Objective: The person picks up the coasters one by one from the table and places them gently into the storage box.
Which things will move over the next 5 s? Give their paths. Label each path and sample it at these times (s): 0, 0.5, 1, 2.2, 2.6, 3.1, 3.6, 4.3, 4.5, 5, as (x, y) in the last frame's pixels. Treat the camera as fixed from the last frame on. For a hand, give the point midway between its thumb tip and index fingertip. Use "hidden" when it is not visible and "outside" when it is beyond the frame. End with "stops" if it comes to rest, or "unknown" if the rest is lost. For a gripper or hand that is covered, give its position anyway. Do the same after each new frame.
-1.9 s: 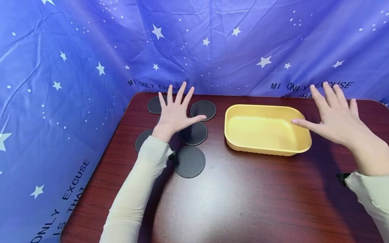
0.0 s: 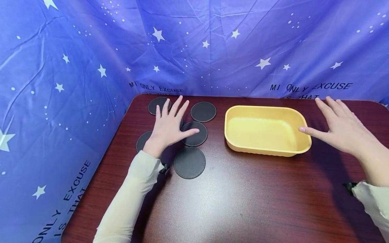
left hand: (196, 115) (193, 121) (192, 126) (191, 137) (189, 142) (186, 147) (184, 151) (180, 156) (180, 158) (181, 161)
right hand: (314, 112) (314, 117) (314, 120) (309, 126) (308, 127) (308, 129) (310, 131) (309, 131) (309, 133) (306, 135)

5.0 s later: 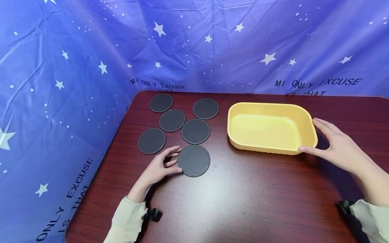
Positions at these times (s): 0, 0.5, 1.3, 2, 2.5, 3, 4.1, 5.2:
round black coaster: (194, 161) (194, 160) (197, 161) (197, 158) (199, 157) (200, 155) (212, 140) (235, 129)
left hand: (183, 159) (185, 159) (194, 162) (193, 159) (191, 154) (191, 151) (201, 136) (221, 125)
right hand: (312, 133) (312, 133) (311, 133) (312, 134) (309, 133) (306, 130) (304, 133) (303, 133)

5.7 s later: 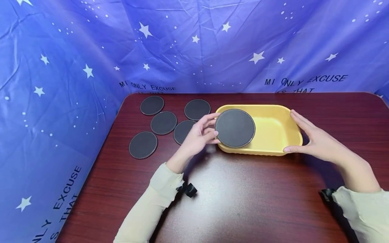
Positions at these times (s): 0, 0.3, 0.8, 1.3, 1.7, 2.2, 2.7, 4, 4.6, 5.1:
round black coaster: (235, 128) (241, 127) (252, 126) (264, 132) (268, 134) (262, 137) (267, 138) stops
left hand: (222, 124) (228, 123) (240, 121) (254, 123) (259, 125) (254, 129) (255, 128) (262, 124) (254, 131) (230, 136)

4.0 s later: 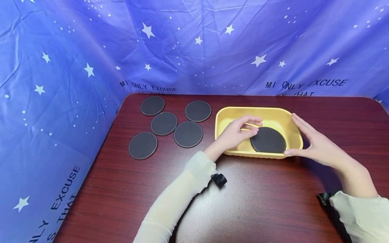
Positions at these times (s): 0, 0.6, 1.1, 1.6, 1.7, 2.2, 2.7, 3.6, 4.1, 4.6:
left hand: (263, 126) (255, 133) (232, 138) (194, 139) (187, 139) (155, 134) (137, 136) (129, 140) (136, 143) (140, 148)

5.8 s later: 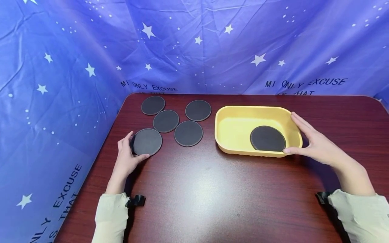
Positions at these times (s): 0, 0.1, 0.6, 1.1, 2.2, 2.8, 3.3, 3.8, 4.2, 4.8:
round black coaster: (147, 142) (147, 142) (146, 141) (148, 139) (167, 135) (175, 133) (181, 130) (190, 128) (198, 128) (209, 126)
left hand: (141, 144) (139, 143) (136, 143) (138, 141) (157, 135) (164, 132) (170, 129) (180, 127) (187, 125) (198, 124)

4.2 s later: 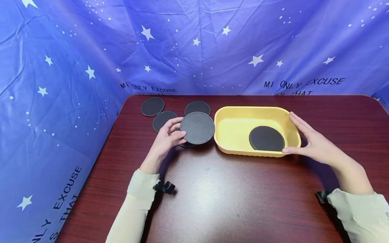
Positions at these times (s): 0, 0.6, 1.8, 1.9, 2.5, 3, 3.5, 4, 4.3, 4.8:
round black coaster: (197, 128) (208, 127) (235, 126) (237, 126) (247, 126) (258, 130) (261, 136) (260, 137) (266, 139) (266, 139)
left hand: (187, 126) (197, 124) (224, 120) (227, 120) (236, 119) (248, 121) (253, 126) (250, 127) (252, 129) (257, 130)

